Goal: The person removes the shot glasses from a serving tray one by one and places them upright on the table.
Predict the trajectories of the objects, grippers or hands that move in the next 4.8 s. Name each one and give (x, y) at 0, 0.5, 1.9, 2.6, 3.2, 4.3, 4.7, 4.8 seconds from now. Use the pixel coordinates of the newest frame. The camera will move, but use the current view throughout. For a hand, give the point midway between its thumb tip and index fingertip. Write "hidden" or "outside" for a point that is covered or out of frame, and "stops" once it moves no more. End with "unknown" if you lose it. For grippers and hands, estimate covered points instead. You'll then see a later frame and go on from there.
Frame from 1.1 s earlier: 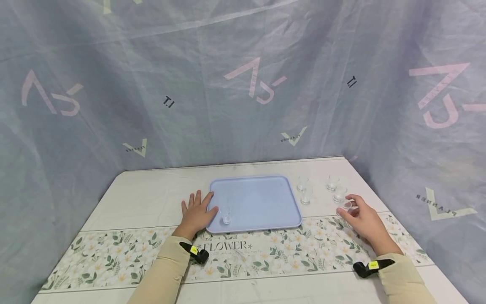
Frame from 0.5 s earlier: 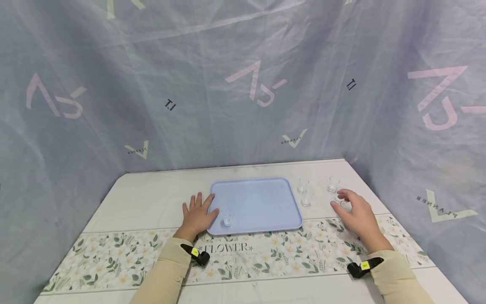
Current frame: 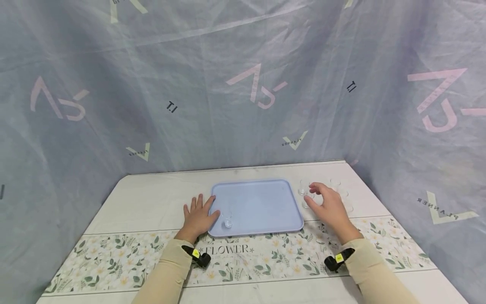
right hand: (309, 192) (278, 187) (242, 207) stops

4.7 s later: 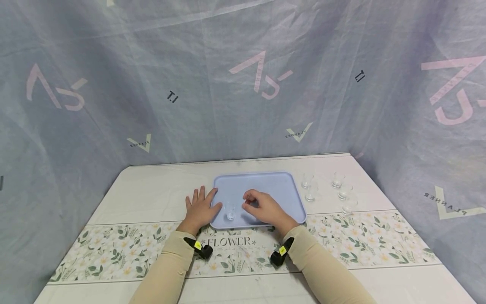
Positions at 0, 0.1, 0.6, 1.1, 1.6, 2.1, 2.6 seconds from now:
clear shot glass: (229, 212) (229, 212) (230, 211) (239, 209) (277, 202) (307, 206) hidden
right hand: (243, 203) (241, 202) (229, 208) (237, 208) (275, 201) (306, 204) unknown

